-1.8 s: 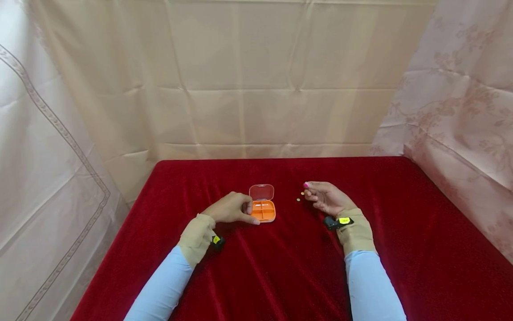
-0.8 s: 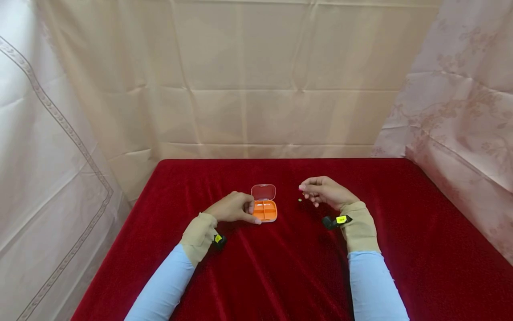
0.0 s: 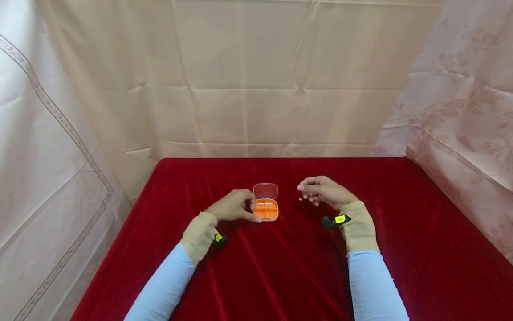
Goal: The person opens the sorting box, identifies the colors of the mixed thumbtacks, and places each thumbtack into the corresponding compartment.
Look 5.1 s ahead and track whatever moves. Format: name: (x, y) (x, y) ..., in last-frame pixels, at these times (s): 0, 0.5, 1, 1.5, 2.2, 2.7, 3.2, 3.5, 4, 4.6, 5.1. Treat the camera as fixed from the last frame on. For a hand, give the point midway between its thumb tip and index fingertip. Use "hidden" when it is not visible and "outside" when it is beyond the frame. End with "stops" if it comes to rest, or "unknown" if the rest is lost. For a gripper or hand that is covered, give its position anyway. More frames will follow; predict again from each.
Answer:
pink thumbtack: (299, 188) (298, 189) (296, 190) (292, 192) (289, 193) (286, 194) (285, 194) stops
right hand: (300, 190) (299, 190) (297, 191) (294, 193) (291, 194) (288, 195) (286, 195) stops

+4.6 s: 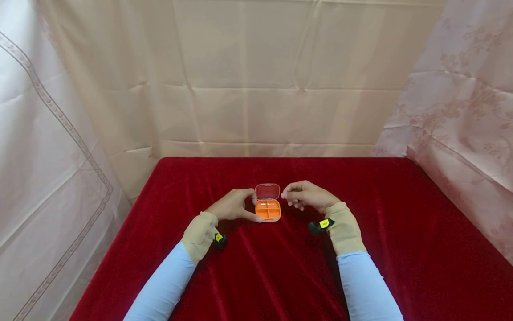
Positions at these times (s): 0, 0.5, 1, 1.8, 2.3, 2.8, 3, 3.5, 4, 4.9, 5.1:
pink thumbtack: (283, 196) (282, 197) (281, 197) (278, 198) (276, 198) (275, 200) (275, 200) (273, 201) stops
right hand: (285, 197) (284, 197) (282, 198) (280, 199) (278, 200) (277, 201) (276, 202) stops

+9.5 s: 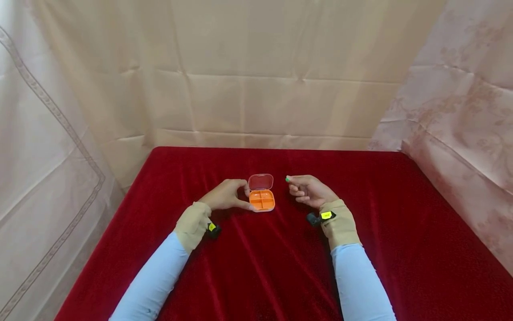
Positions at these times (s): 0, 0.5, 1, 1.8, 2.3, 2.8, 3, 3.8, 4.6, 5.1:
green thumbtack: (288, 179) (286, 180) (281, 182) (278, 183) (276, 183) (275, 184) (274, 184) (271, 185) (268, 185) (266, 186)
right hand: (291, 181) (289, 182) (281, 186) (280, 186) (276, 186) (275, 186) (275, 187) (273, 188) (270, 188) (267, 188)

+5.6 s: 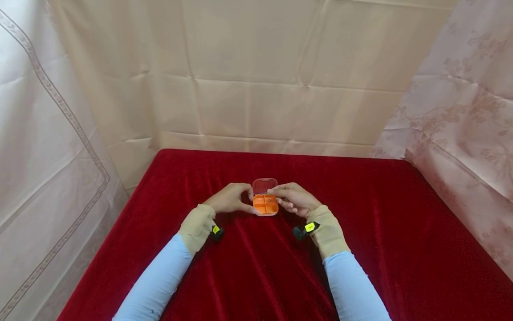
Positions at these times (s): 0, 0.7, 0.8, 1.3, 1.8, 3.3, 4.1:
right hand: (270, 193) (268, 195) (267, 195) (265, 197) (264, 198) (307, 191) (312, 192)

